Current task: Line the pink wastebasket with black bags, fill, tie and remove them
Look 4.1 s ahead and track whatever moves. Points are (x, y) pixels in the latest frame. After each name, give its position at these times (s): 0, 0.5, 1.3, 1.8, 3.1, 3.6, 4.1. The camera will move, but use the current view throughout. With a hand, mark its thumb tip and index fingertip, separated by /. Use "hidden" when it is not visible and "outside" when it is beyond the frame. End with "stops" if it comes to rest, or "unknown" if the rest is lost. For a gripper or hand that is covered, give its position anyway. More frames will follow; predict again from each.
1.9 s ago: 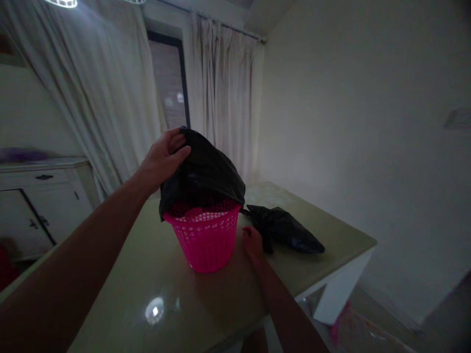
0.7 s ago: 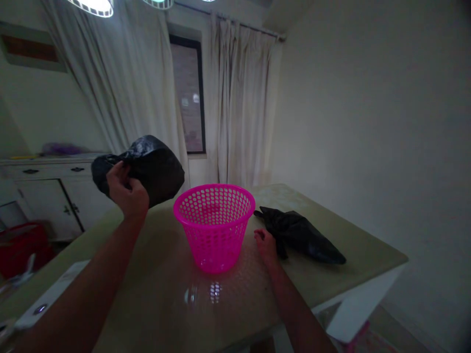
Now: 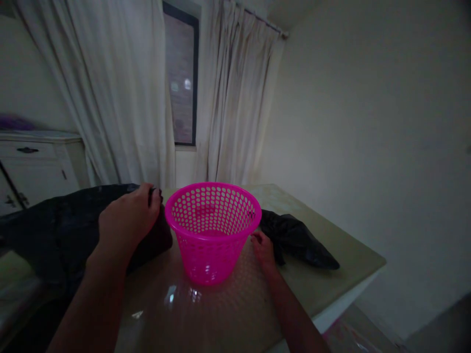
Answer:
empty black trash bag: (77, 233) (84, 225) (93, 215) (100, 220) stops
filled black trash bag: (297, 240) (297, 240) (297, 240) (296, 227) (219, 220) (214, 222) (220, 234)
right hand: (253, 236)/(251, 236) (254, 236)/(251, 235) (258, 234)/(256, 230) (311, 219)/(308, 216) (207, 193)/(206, 186) (228, 202)/(234, 207) (220, 213)/(219, 213)

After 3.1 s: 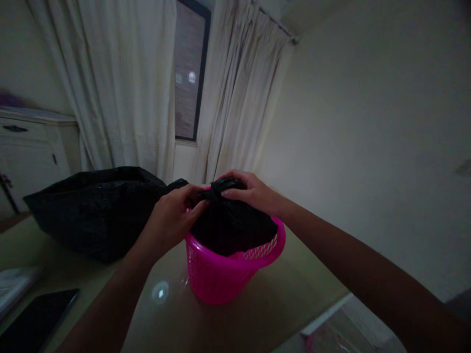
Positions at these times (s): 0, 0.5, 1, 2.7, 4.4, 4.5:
filled black trash bag: (232, 222) (226, 223) (234, 236) (233, 240) (229, 228) (226, 230)
left hand: (208, 200)/(207, 193) (199, 195)/(198, 198) (226, 225)/(218, 216) (195, 198)/(188, 197) (184, 189)/(186, 187) (177, 183)/(181, 180)
right hand: (222, 193)/(219, 185) (240, 203)/(244, 209) (235, 215)/(233, 215) (293, 233)/(291, 232) (258, 242)/(252, 232) (251, 251)/(249, 233)

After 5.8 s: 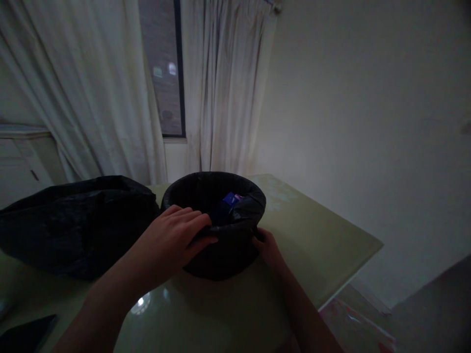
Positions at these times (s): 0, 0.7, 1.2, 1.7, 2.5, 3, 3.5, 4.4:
filled black trash bag: (219, 227) (219, 232) (218, 231) (219, 231) (212, 230) (219, 225) (213, 218) (212, 214)
left hand: (214, 239)/(209, 235) (218, 242)/(214, 235) (218, 241)/(213, 235) (219, 241)/(214, 232) (159, 191)/(166, 185) (171, 225)/(170, 225) (160, 189)/(158, 202) (167, 215)/(175, 220)
right hand: (248, 236)/(247, 236) (245, 251)/(239, 248) (244, 241)/(240, 236) (245, 238)/(242, 235) (255, 228)/(252, 228) (263, 227)/(265, 214) (259, 219)/(255, 216) (264, 210)/(260, 217)

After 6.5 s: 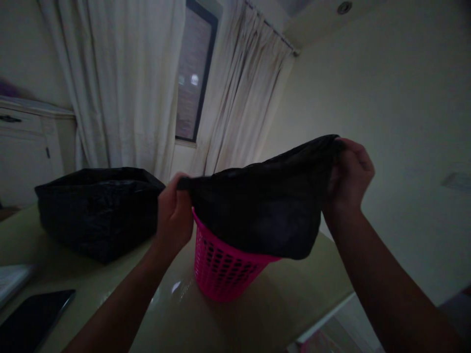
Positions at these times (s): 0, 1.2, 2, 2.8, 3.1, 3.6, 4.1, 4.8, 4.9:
filled black trash bag: (261, 206) (234, 213) (243, 215) (252, 211) (257, 214) (242, 210) (244, 221) (242, 227) (241, 227)
left hand: (192, 179)/(199, 194) (199, 183)/(220, 200) (195, 209)/(220, 216) (233, 209)/(235, 190) (236, 215)/(246, 205) (198, 189)/(226, 205) (233, 197)/(238, 188) (226, 206)/(243, 192) (224, 199)/(238, 188)

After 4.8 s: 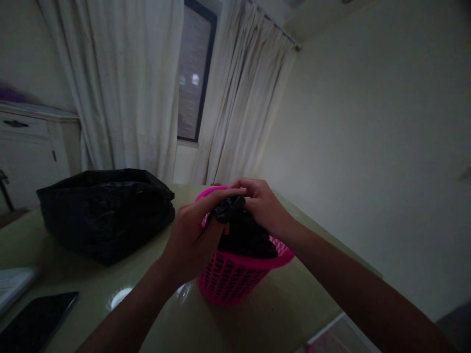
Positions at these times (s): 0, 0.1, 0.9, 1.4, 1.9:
filled black trash bag: (243, 229) (242, 229) (238, 225) (235, 224) (230, 223)
left hand: (226, 208)/(244, 193) (224, 200)/(238, 189) (225, 193)/(224, 203) (220, 185)/(220, 202) (194, 182)/(189, 173)
right hand: (222, 195)/(226, 196) (227, 188)/(224, 205) (225, 207)/(232, 199) (246, 189)/(232, 186) (272, 212)/(261, 213)

